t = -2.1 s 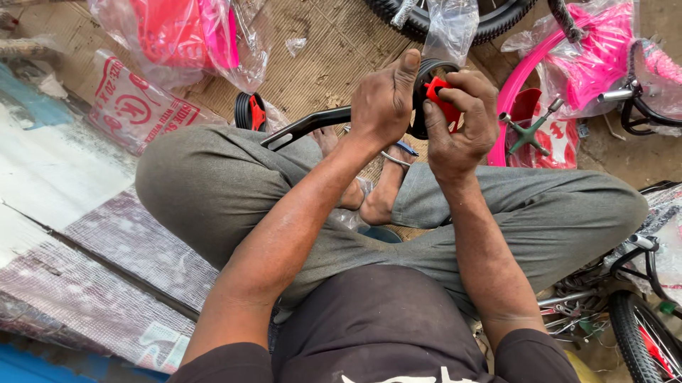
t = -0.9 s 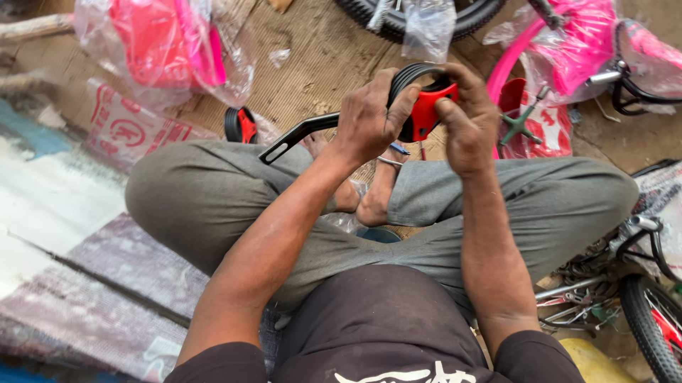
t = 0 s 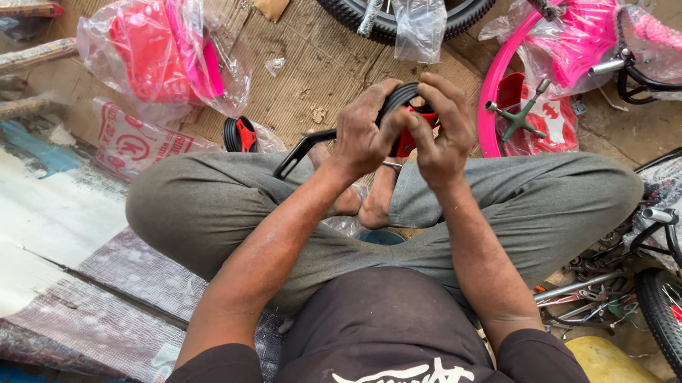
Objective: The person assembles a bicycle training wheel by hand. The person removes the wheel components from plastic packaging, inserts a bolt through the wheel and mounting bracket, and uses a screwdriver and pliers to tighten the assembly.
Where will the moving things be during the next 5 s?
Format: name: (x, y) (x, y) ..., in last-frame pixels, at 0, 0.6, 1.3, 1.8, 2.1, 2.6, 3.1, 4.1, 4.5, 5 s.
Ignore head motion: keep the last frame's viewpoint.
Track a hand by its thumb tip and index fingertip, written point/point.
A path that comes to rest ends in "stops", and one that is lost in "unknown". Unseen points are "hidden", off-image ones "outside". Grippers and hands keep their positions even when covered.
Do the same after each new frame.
black training wheel with red hub cap and bracket: (406, 118) (403, 128) (407, 133) (408, 119) (393, 122) (406, 132) (472, 185) (524, 227) (509, 211) (526, 269)
blue-handled locking pliers: (390, 161) (390, 161) (390, 161) (390, 161) (390, 161) (465, 178) (594, 208) (576, 234) (607, 208) (631, 319)
left hand: (410, 116)/(398, 78) (433, 159)/(401, 103) (430, 144)/(400, 115) (421, 139)/(401, 94) (409, 127)/(400, 101) (398, 99)/(404, 110) (486, 133)/(478, 156) (540, 170)/(519, 185) (516, 151)/(507, 172) (531, 286)/(567, 208)
right hand: (407, 114)/(421, 87) (396, 134)/(403, 95) (403, 124)/(403, 104) (430, 95)/(433, 84) (432, 93)/(420, 84) (376, 124)/(368, 116) (564, 214)/(613, 173) (574, 252)/(607, 218) (562, 212)/(595, 204) (582, 281)/(602, 290)

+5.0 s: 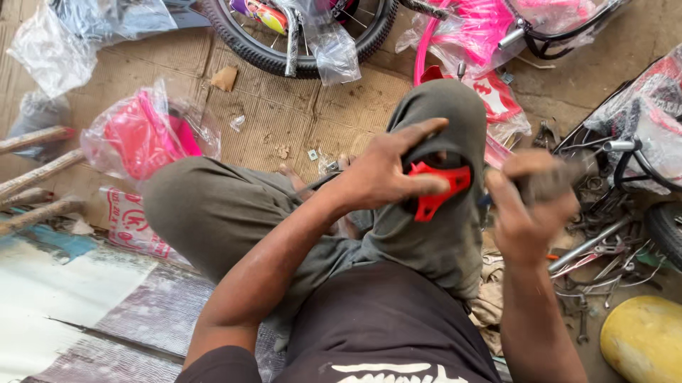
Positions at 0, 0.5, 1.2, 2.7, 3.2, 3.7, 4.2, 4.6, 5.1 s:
black training wheel with red hub cap and bracket: (437, 179) (422, 252) (375, 201) (326, 141) (364, 241) (370, 248) (371, 259) (375, 247) (367, 222)
blue-handled locking pliers: (543, 185) (450, 280) (385, 219) (370, 115) (416, 241) (474, 244) (429, 257) (483, 244) (426, 178)
left hand: (444, 189)/(446, 116) (424, 265)/(430, 215) (383, 184)/(377, 171) (340, 152)/(328, 121) (373, 261)/(364, 220) (376, 261)/(371, 227) (381, 262)/(374, 230) (379, 258)/(374, 225) (344, 196)/(353, 191)
right hand: (489, 170)/(506, 170) (419, 261)/(433, 249) (371, 202)/(385, 184) (345, 129)/(348, 110) (380, 249)/(377, 221) (447, 254)/(464, 201) (440, 273)/(428, 257) (440, 256)/(457, 232) (395, 217)/(391, 191)

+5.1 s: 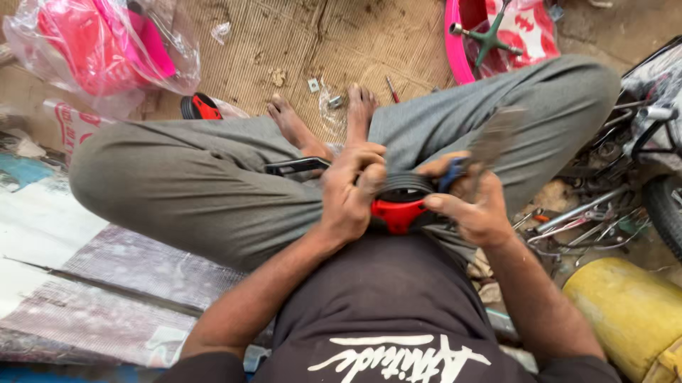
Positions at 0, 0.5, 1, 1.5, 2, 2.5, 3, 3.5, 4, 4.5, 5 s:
black training wheel with red hub cap and bracket: (401, 202) (374, 107) (357, 90) (345, 84) (343, 83) (342, 86) (358, 95) (393, 145) (426, 118) (444, 103) (438, 101)
blue-handled locking pliers: (474, 163) (480, 103) (442, 88) (394, 63) (393, 70) (388, 76) (401, 78) (448, 138) (485, 118) (589, 154) (515, 132)
left hand: (385, 172)/(387, 164) (378, 129)/(364, 96) (356, 97)/(344, 81) (348, 94)/(332, 78) (350, 95)/(334, 76) (346, 98)/(333, 80) (374, 120)/(347, 90) (379, 167)/(394, 129) (433, 120)/(414, 76) (454, 95)/(433, 63) (456, 88)/(437, 57)
right hand: (433, 200)/(432, 171) (415, 117)/(435, 92) (384, 94)/(404, 76) (358, 78)/(375, 62) (363, 82)/(372, 64) (360, 83)/(375, 71) (372, 97)/(382, 65) (421, 164)/(431, 121) (464, 123)/(467, 101) (516, 158)/(586, 129) (504, 150)/(525, 115)

